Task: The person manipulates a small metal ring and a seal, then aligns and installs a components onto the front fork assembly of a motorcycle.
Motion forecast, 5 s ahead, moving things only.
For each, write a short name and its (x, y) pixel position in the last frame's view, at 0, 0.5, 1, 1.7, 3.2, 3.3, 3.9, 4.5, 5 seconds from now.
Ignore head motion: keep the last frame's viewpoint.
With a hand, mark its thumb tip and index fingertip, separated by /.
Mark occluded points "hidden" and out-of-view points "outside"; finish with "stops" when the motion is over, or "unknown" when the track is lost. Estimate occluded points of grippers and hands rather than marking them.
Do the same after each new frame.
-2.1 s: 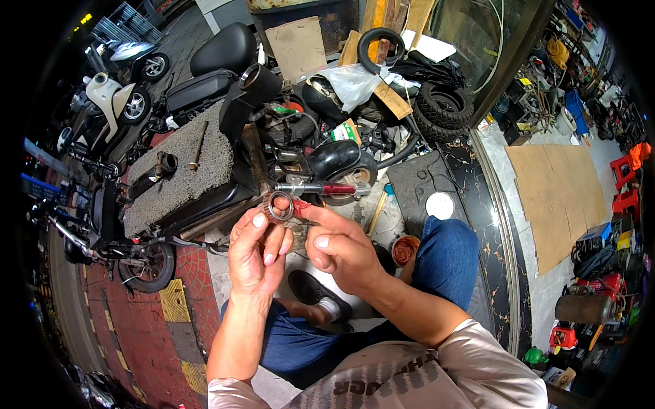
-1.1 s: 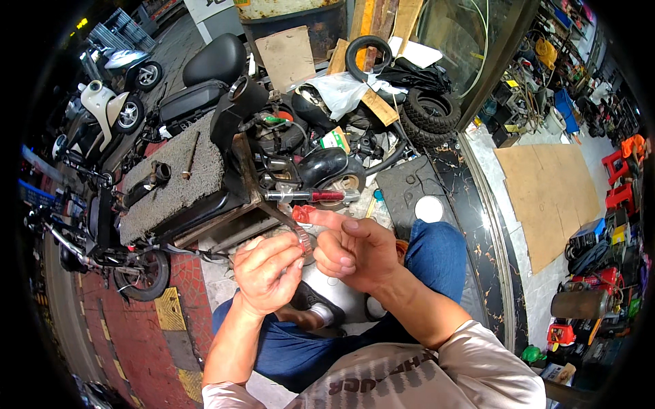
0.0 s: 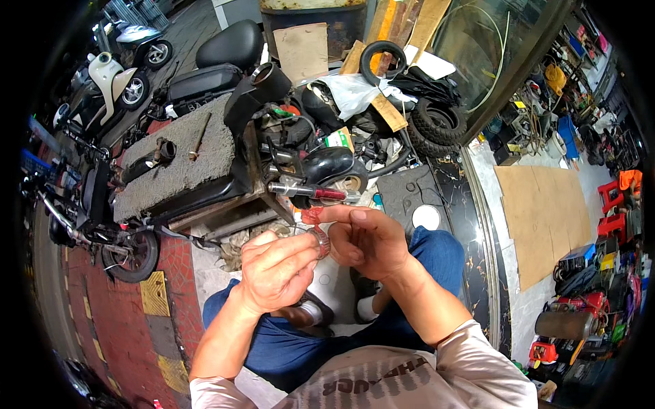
left hand: (310, 262)/(315, 254) (308, 260)/(314, 250) (307, 255)/(305, 246) (307, 253)/(312, 246) (316, 264)/(320, 254) (318, 266)/(323, 256) (316, 275)/(315, 262) (316, 270)/(312, 258) (312, 260)/(304, 249)
right hand: (356, 211)/(316, 214) (356, 220)/(316, 220) (340, 247)/(317, 223) (357, 201)/(315, 209) (368, 192)/(324, 219) (375, 193)/(330, 219) (382, 205)/(330, 224) (384, 224)/(330, 226) (330, 275)/(323, 222)

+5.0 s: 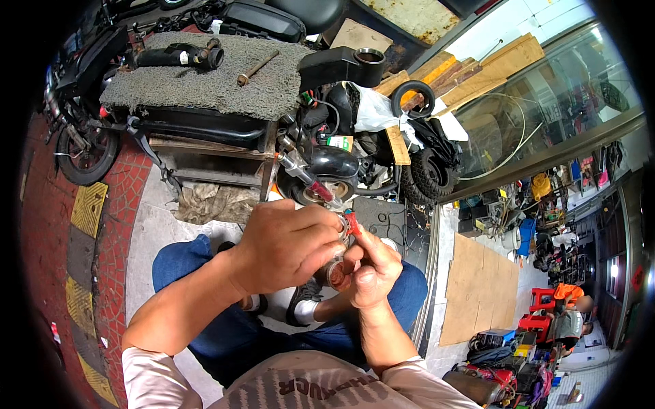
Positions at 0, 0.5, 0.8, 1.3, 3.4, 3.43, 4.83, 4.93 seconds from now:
left hand: (331, 251)/(333, 238) (333, 243)/(332, 234) (332, 243)/(335, 232) (332, 240)/(332, 230) (324, 242)/(325, 232) stops
right hand: (356, 273)/(355, 219) (409, 240)/(366, 212) (407, 209)/(345, 202) (408, 226)/(347, 205) (414, 216)/(345, 205) (414, 216)/(343, 204) (404, 236)/(337, 211) (398, 248)/(342, 216)

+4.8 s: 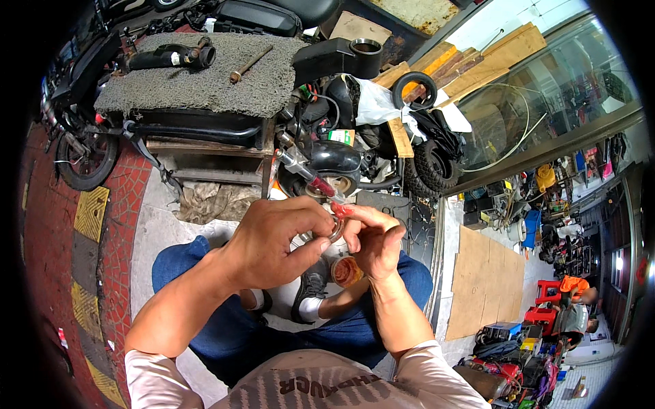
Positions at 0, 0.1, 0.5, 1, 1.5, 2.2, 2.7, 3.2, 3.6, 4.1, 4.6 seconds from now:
right hand: (407, 233)/(337, 208) (401, 247)/(342, 213) (419, 193)/(343, 205) (427, 212)/(343, 219) (439, 235)/(354, 211) (422, 236)/(342, 209) (416, 260)/(345, 213) (427, 259)/(352, 220) (423, 224)/(338, 206) (392, 273)/(342, 214) (374, 264)/(349, 227)

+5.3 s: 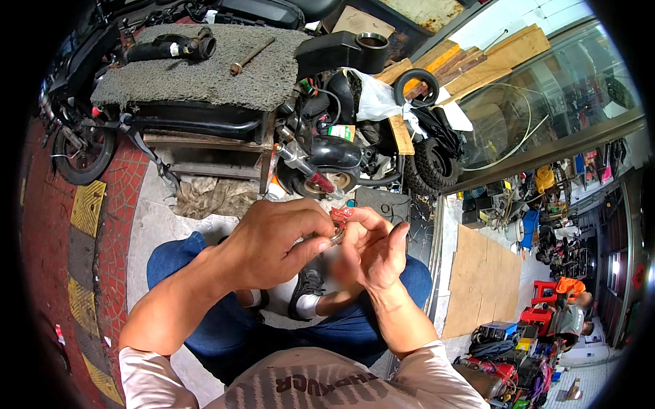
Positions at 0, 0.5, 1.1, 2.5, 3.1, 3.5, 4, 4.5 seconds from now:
small metal roller bearing ring: (337, 231) (335, 230) (331, 223) (332, 229) (331, 228) (330, 222) stops
left hand: (323, 245)/(324, 234) (323, 239)/(323, 230) (316, 234)/(322, 226) (316, 241)/(322, 232) (319, 237)/(322, 228) (312, 237)/(323, 227) stops
right hand: (412, 223)/(339, 210) (412, 251)/(343, 221) (422, 237)/(340, 205) (410, 220)/(338, 207) (399, 263)/(340, 219) (433, 228)/(353, 200) (409, 244)/(334, 209) (388, 276)/(345, 218)

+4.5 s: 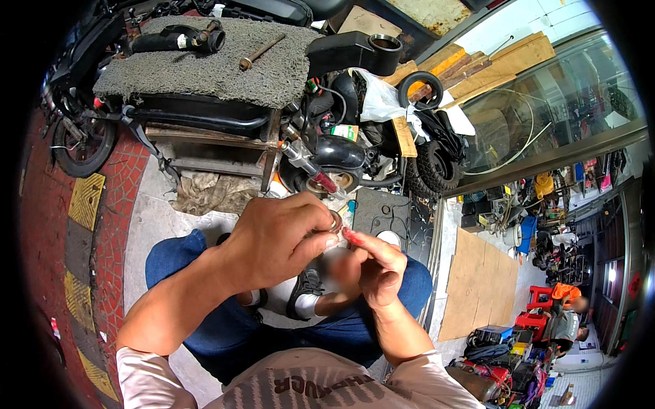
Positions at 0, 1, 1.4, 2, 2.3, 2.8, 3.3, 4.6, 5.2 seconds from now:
right hand: (394, 279)/(351, 219) (387, 285)/(349, 220) (355, 289)/(345, 210) (344, 292)/(351, 232) (395, 237)/(343, 211) (382, 254)/(341, 221) (366, 273)/(346, 222) (395, 247)/(345, 219) (427, 225)/(352, 207)

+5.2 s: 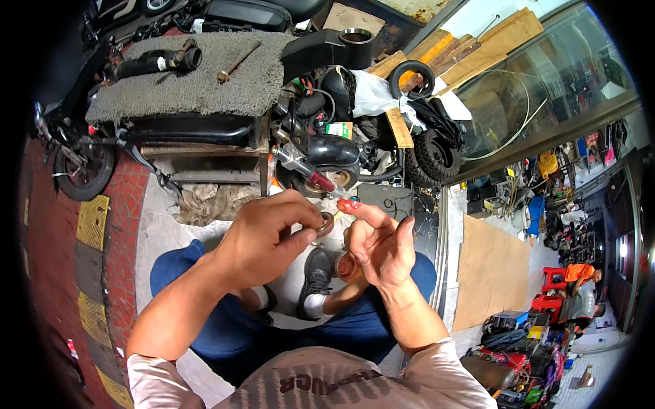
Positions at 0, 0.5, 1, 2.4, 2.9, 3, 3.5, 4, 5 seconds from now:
small metal roller bearing ring: (323, 223) (305, 197) (319, 200) (316, 198) (321, 204) (319, 204) (311, 202) (311, 203) (304, 202)
left hand: (308, 236)/(314, 226) (289, 201)/(296, 196) (310, 211)/(312, 203) (305, 213)/(306, 203) (310, 220)/(312, 209) (310, 220)/(311, 209) (300, 211)/(306, 206) (302, 210)/(309, 201) (278, 194)/(304, 194)
right hand: (418, 215)/(341, 204) (393, 220)/(328, 185) (338, 241)/(334, 182) (333, 248)/(331, 202) (331, 244)/(329, 186) (326, 248)/(330, 187) (326, 251)/(325, 202) (324, 240)/(322, 184) (329, 263)/(329, 181)

